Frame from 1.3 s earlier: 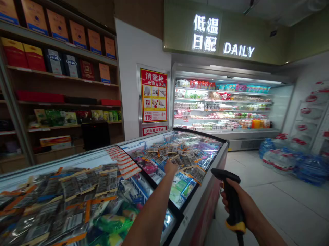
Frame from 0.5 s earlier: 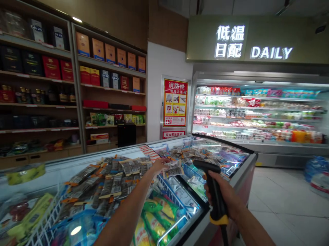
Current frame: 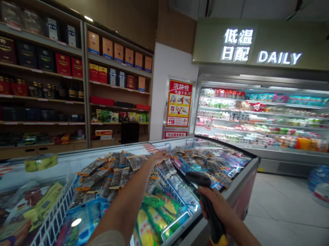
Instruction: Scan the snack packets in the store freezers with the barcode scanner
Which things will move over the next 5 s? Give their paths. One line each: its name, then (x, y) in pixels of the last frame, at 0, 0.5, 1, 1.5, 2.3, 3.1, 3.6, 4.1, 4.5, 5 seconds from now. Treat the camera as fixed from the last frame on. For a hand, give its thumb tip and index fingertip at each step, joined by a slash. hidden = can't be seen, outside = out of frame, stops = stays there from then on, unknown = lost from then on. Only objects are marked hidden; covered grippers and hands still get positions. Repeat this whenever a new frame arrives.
black and yellow barcode scanner: (208, 205) (215, 201) (231, 191) (239, 190) (207, 186) (202, 186) (202, 187) (202, 190) (205, 188) (209, 191)
clear snack packet with orange edges: (168, 167) (156, 167) (151, 167) hidden hidden hidden hidden hidden hidden hidden
left hand: (169, 158)/(167, 160) (161, 158)/(161, 159) (155, 150)/(154, 149) (185, 161)/(182, 157) (168, 159)/(168, 157) (164, 161)/(163, 156) (164, 161)/(163, 156) (163, 161)/(162, 156) (164, 162)/(164, 155) (165, 162)/(167, 160)
right hand: (198, 186)/(196, 195) (205, 182)/(204, 190) (224, 176)/(223, 183) (233, 176)/(232, 184) (201, 168)/(198, 175) (196, 168)/(193, 175) (198, 170)/(195, 178) (196, 171)/(193, 179) (199, 169)/(196, 177) (203, 172)/(199, 180)

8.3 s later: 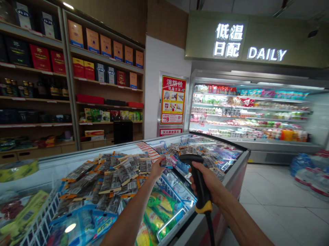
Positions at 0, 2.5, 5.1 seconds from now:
black and yellow barcode scanner: (199, 181) (239, 192) (257, 195)
left hand: (164, 169)/(166, 159) (188, 167)/(188, 165) (211, 171)/(211, 171)
right hand: (193, 163)/(191, 171) (233, 175)/(228, 181) (251, 181)/(247, 184)

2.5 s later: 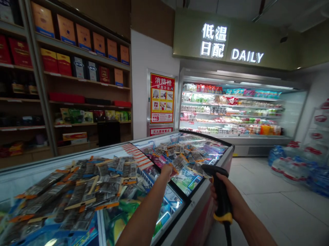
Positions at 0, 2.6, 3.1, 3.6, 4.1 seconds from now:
black and yellow barcode scanner: (221, 191) (237, 191) (214, 194) (202, 196) (212, 190)
clear packet of dark snacks: hidden (196, 167) (179, 159) (168, 159) hidden
left hand: (175, 167)/(175, 166) (198, 170)/(197, 169) (178, 167)/(175, 160) (168, 166)/(165, 159) unknown
right hand: (215, 174)/(211, 180) (232, 177)/(229, 181) (207, 174)/(204, 181) (195, 176)/(193, 184) (206, 173)/(204, 179)

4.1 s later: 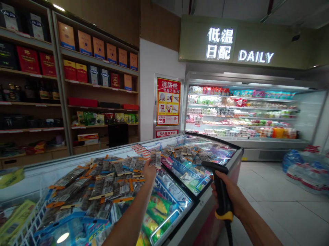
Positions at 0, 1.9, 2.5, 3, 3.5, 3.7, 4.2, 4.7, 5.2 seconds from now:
black and yellow barcode scanner: (221, 189) (222, 190) (203, 195) (203, 194) (200, 194) (198, 194) (200, 188) (199, 187) (217, 186)
clear snack packet with tan edges: hidden hidden (167, 161) (163, 161) (161, 161) (160, 161) (161, 162) (160, 162) (145, 169)
right hand: (215, 172)/(212, 178) (215, 173)/(212, 179) (195, 175)/(193, 183) (196, 175)/(193, 182) (193, 174)/(190, 181) (191, 174)/(189, 182) (193, 168)/(190, 177) (192, 168)/(190, 176) (211, 171)/(209, 177)

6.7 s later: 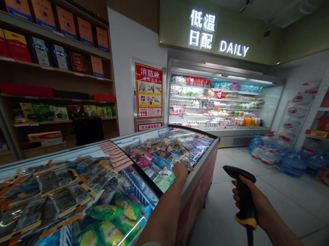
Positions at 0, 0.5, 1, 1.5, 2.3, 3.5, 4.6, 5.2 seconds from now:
black and yellow barcode scanner: (244, 195) (201, 192) (173, 195) (181, 192) (209, 190) (209, 194) (169, 201) (166, 197)
clear snack packet with orange edges: (185, 163) (163, 160) (135, 161) (96, 172) hidden hidden hidden hidden
clear snack packet with blue edges: hidden hidden hidden hidden hidden (170, 169) (136, 157) (137, 157)
left hand: (186, 168)/(183, 161) (161, 166)/(161, 155) (131, 170)/(133, 157) (101, 176)/(107, 169) (133, 167)/(135, 160) (168, 171)/(165, 167) (133, 166)/(134, 165) (134, 165)/(135, 164)
right hand: (236, 178)/(234, 181) (194, 172)/(191, 180) (166, 173)/(164, 182) (173, 174)/(172, 180) (203, 173)/(201, 178) (202, 175)/(199, 180) (162, 176)/(159, 185) (161, 174)/(158, 184)

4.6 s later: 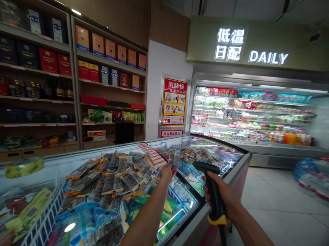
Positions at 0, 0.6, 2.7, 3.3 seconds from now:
black and yellow barcode scanner: (214, 191) (211, 189) (227, 181) (236, 182)
clear snack packet with blue edges: (174, 156) (173, 157) (139, 167) (137, 169)
left hand: (171, 164)/(171, 163) (170, 163)/(170, 163) (150, 158)/(149, 158) (179, 162)/(181, 160)
right hand: (207, 172)/(204, 178) (205, 170)/(202, 178) (223, 169)/(221, 174) (230, 169)/(228, 173)

